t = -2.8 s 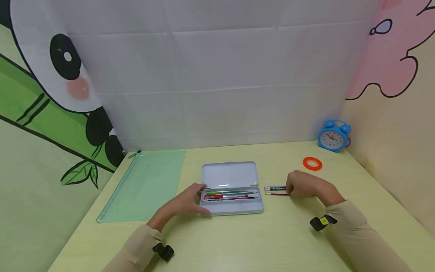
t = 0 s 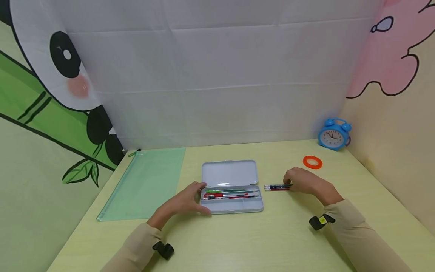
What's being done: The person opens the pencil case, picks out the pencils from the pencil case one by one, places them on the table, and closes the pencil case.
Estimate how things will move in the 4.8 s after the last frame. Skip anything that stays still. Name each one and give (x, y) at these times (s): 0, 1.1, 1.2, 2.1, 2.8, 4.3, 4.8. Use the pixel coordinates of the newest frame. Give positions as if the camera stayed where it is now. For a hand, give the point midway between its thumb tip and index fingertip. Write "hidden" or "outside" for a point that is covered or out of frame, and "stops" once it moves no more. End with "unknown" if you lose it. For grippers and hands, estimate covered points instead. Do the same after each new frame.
right hand: (280, 189) (279, 187) (280, 186) (269, 180) (245, 188) (241, 190) (240, 188)

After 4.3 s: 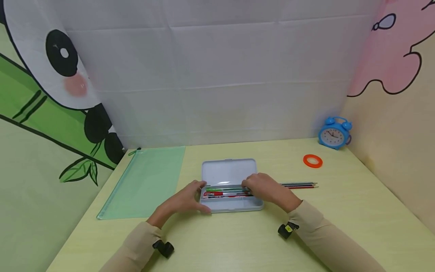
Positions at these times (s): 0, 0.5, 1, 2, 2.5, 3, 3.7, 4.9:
teal striped pencil: (232, 190) (232, 189) (232, 189) (232, 189) (234, 187) (243, 181) (273, 181) (294, 192)
right hand: (240, 189) (240, 188) (237, 190) (238, 190) (240, 187) (251, 182) (275, 181) (294, 193)

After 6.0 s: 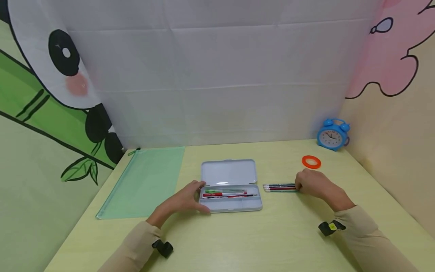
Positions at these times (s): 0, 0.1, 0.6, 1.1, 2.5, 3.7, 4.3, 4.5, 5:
right hand: (290, 190) (290, 191) (291, 191) (291, 190) (289, 188) (245, 193) (243, 194) stops

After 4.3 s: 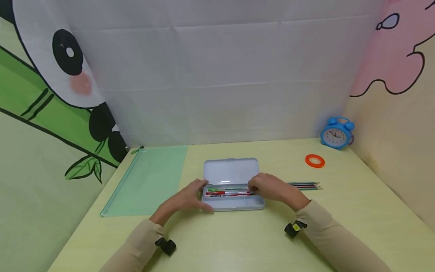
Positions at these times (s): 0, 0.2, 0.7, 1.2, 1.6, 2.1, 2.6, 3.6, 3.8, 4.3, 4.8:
black striped pencil: (233, 195) (233, 195) (233, 194) (233, 193) (234, 192) (233, 191) (233, 191) (234, 190) (234, 189) (235, 189) (239, 187)

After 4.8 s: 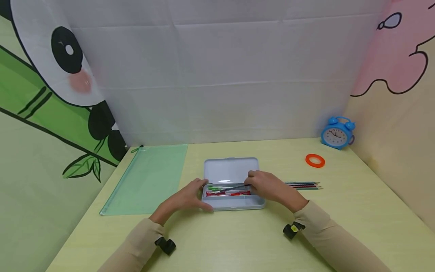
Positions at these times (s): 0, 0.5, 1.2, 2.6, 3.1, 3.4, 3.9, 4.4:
black striped pencil: (239, 187) (247, 185) (270, 184) (298, 193) (297, 193) stops
right hand: (242, 187) (248, 186) (269, 186) (299, 193) (297, 193) (296, 192) stops

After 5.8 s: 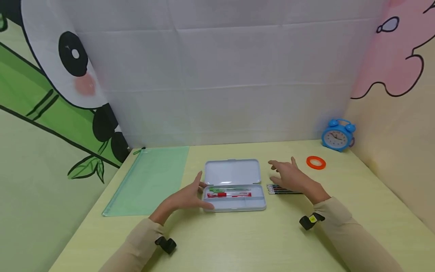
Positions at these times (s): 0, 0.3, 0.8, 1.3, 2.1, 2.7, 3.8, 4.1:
white plastic pencil case: (235, 186) (235, 186) (234, 185) (234, 185) (234, 187) (235, 194) stops
right hand: (262, 170) (255, 166) (250, 168) (250, 167) (250, 166) (249, 180) (253, 192) (253, 194)

